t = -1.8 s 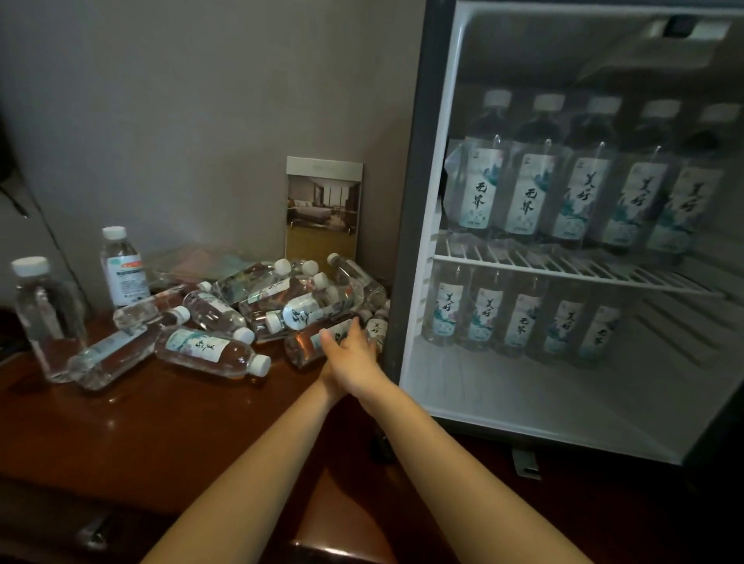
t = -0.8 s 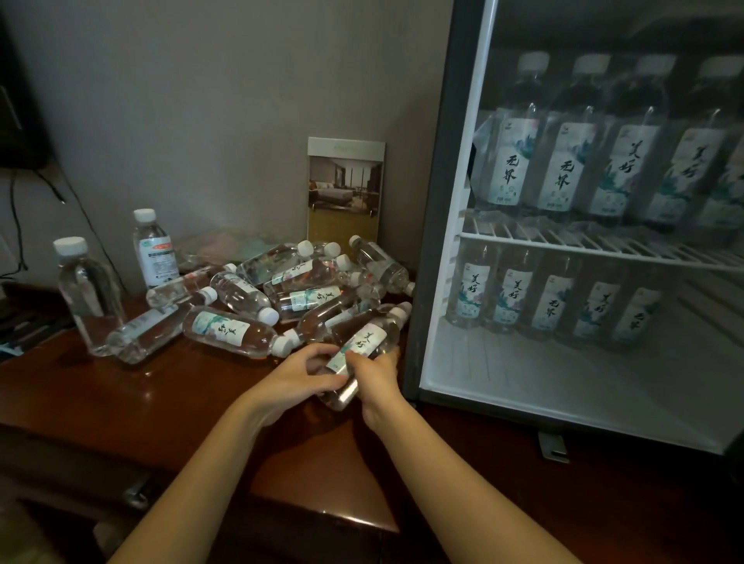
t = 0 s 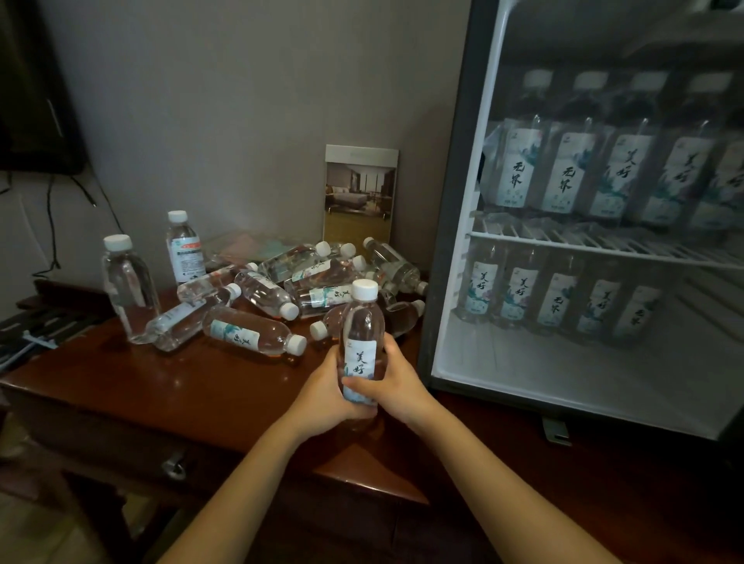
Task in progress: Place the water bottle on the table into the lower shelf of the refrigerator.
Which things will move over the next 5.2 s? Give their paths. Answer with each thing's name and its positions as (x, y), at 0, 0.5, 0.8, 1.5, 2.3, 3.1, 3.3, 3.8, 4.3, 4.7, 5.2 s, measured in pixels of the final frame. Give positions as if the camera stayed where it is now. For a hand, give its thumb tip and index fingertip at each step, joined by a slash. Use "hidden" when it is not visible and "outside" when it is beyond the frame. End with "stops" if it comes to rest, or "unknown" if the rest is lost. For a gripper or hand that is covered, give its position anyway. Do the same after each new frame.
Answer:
clear water bottle with white and teal label: (362, 352) (400, 369) (381, 370) (385, 373) (396, 370) (557, 339) (576, 332) (623, 326) (663, 325) stops
clear water bottle with white and teal label: (251, 334) (232, 349) (216, 359) (308, 331) (327, 338) stops
left hand: (380, 413)/(362, 344) (264, 367)/(276, 310) (241, 376)/(247, 342) (335, 334)/(308, 296) (375, 369)/(376, 352) (554, 359)/(541, 309) (576, 350)/(554, 303) (604, 336)/(598, 313) (641, 331)/(626, 315) (643, 330)/(632, 316) (644, 329)/(648, 316)
right hand: (342, 382)/(360, 332) (374, 394)/(398, 348) (363, 398)/(383, 349) (366, 400)/(387, 350) (375, 393)/(397, 349) (525, 363)/(557, 316) (546, 355)/(578, 314) (600, 341)/(620, 318) (653, 352)/(670, 336) (653, 360)/(678, 333) (645, 343)/(672, 329)

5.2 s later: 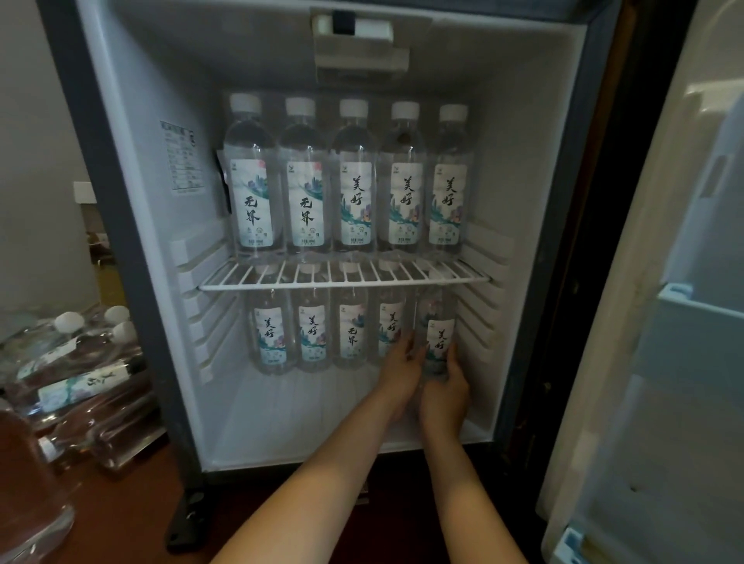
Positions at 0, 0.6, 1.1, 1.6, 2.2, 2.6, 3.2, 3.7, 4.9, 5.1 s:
clear water bottle with white and teal label: (21, 486) (21, 486) (21, 486) (11, 473) (41, 489) (85, 495) (138, 498) (284, 446) (399, 344) (391, 340)
left hand: (424, 345)/(428, 329) (291, 410)/(304, 399) outside (49, 512)/outside (82, 530)/(34, 487) (93, 556)/(79, 468) (129, 561)/(126, 457) (300, 504)/(287, 418) (413, 368)/(395, 328) (411, 364)/(382, 325)
right hand: (427, 359)/(447, 338) (340, 409)/(322, 404) (144, 475)/(112, 479) (3, 515)/(16, 460) outside/(14, 468) (33, 526)/(112, 439) (120, 508)/(182, 434) (281, 442)/(310, 407) (407, 352)/(418, 327) (412, 364)/(409, 330)

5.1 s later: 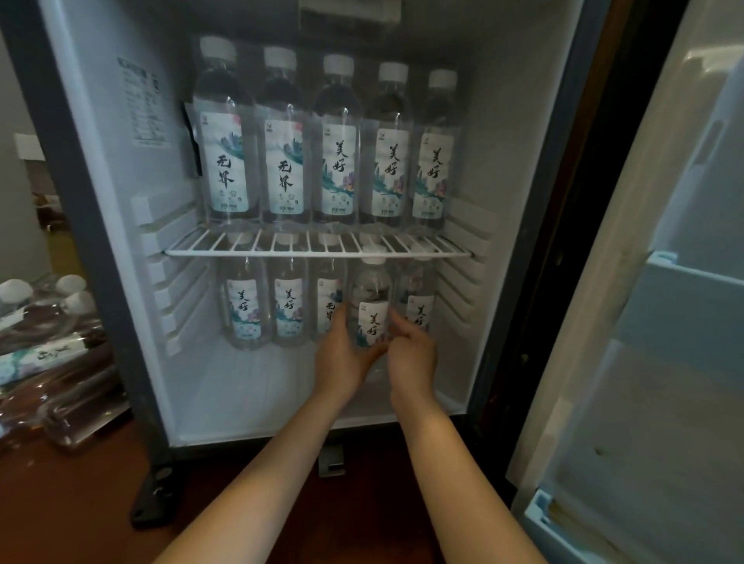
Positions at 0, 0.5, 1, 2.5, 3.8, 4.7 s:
clear water bottle with white and teal label: (86, 410) (86, 410) (86, 410) (105, 383) (9, 391) outside
left hand: (389, 340)/(361, 300) (392, 333)/(369, 297) (390, 332)/(363, 292) (65, 407)/(69, 384) (59, 477)/(42, 401) (27, 532)/(1, 463)
right hand: (391, 339)/(389, 306) (387, 341)/(388, 310) (389, 343)/(391, 308) (68, 402)/(114, 377) outside/(86, 351) outside/(34, 393)

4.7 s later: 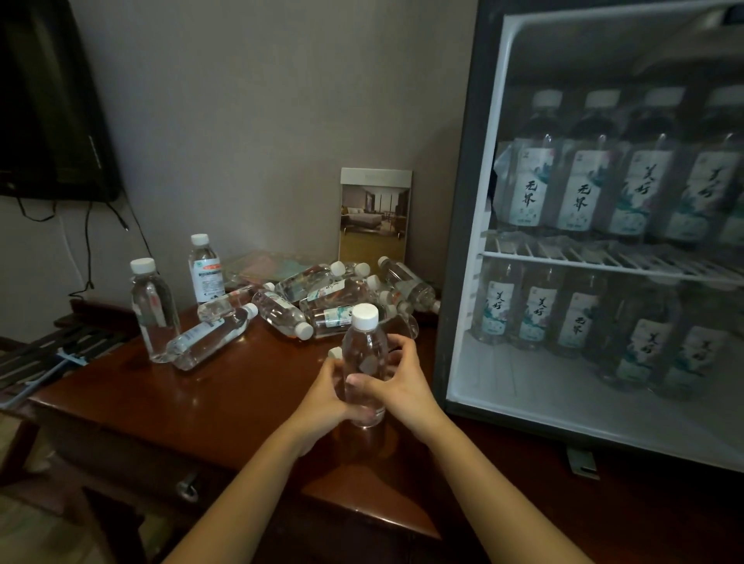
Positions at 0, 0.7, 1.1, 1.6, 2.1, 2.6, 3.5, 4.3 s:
clear water bottle with white and teal label: (365, 366) (378, 378) (434, 374) (591, 351) (603, 342) (589, 329) stops
clear water bottle with white and teal label: (398, 329) (398, 329) (398, 329) (398, 329) (398, 329) (398, 329) (398, 329) (375, 340)
left hand: (373, 420)/(357, 373) (395, 430)/(383, 367) (451, 428)/(429, 374) (598, 398)/(582, 347) (608, 381)/(597, 337) (605, 362)/(588, 326) (543, 375)/(552, 364) (351, 364)/(332, 343)
right hand: (347, 379)/(382, 334) (357, 390)/(387, 348) (423, 386)/(444, 351) (580, 370)/(602, 330) (610, 355)/(634, 318) (617, 372)/(612, 336) (586, 374)/(564, 366) (385, 372)/(381, 353)

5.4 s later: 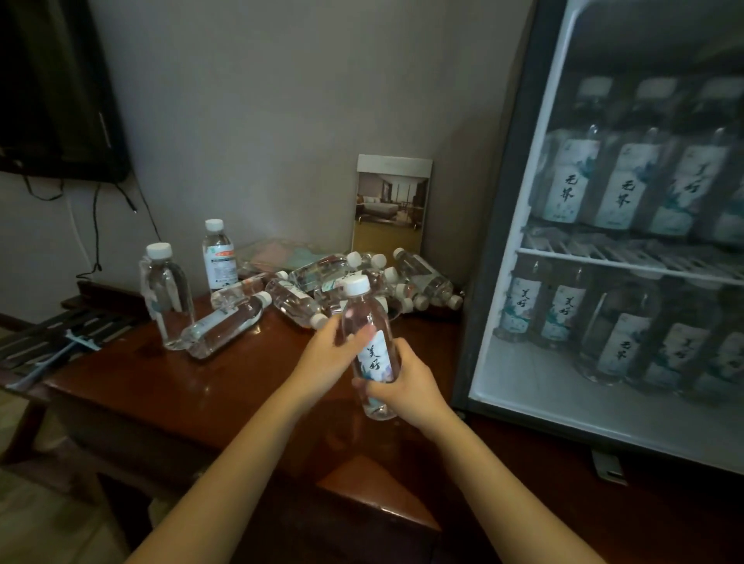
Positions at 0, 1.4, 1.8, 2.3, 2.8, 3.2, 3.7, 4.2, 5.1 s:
clear water bottle with white and teal label: (370, 348) (564, 324) (563, 317) (563, 321) (564, 315) stops
clear water bottle with white and teal label: (363, 309) (363, 309) (363, 309) (363, 309) (363, 309) (363, 309) (363, 309) (370, 318) (367, 323)
left hand: (377, 329)/(373, 321) (580, 330)/(586, 304) (579, 326)/(574, 296) (568, 335)/(559, 300) (516, 367)/(538, 364) (362, 351)/(372, 346) (343, 323)/(337, 300) (365, 327)/(348, 303) (358, 344)/(339, 319)
right hand: (354, 387)/(372, 355) (558, 340)/(568, 327) (583, 346)/(582, 342) (602, 361)/(598, 340) (542, 365)/(524, 356) (407, 372)/(396, 369) (383, 338)/(387, 329) (378, 323)/(393, 314) (364, 328)/(399, 305)

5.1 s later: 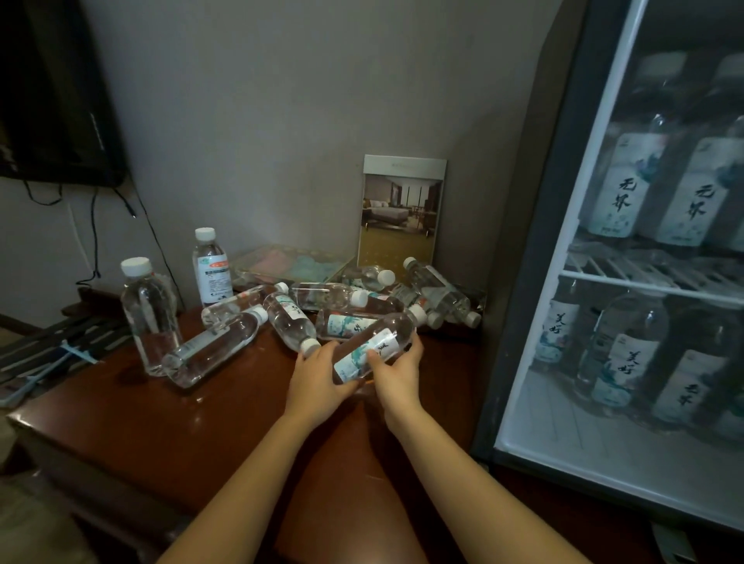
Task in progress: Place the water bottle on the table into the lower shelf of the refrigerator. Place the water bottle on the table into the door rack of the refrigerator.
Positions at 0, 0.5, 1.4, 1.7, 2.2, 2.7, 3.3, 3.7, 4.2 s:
clear water bottle with white and teal label: (372, 349) (361, 370) (635, 409) (591, 362) (575, 340) (572, 337) (581, 354) hidden hidden
left hand: (362, 373)/(341, 342) (375, 414)/(351, 392) (629, 449)/(590, 380) (586, 406)/(548, 350) (575, 371)/(533, 331) (572, 391)/(526, 344) (394, 436)/(401, 427) (322, 381)/(311, 344) (326, 359)/(315, 360)
right hand: (368, 355)/(409, 327) (348, 391)/(393, 319) (590, 436)/(638, 376) (565, 394)/(597, 345) (585, 370)/(574, 370) (604, 377)/(585, 357) (478, 426)/(459, 421) (388, 393)/(376, 388) (373, 378)/(362, 368)

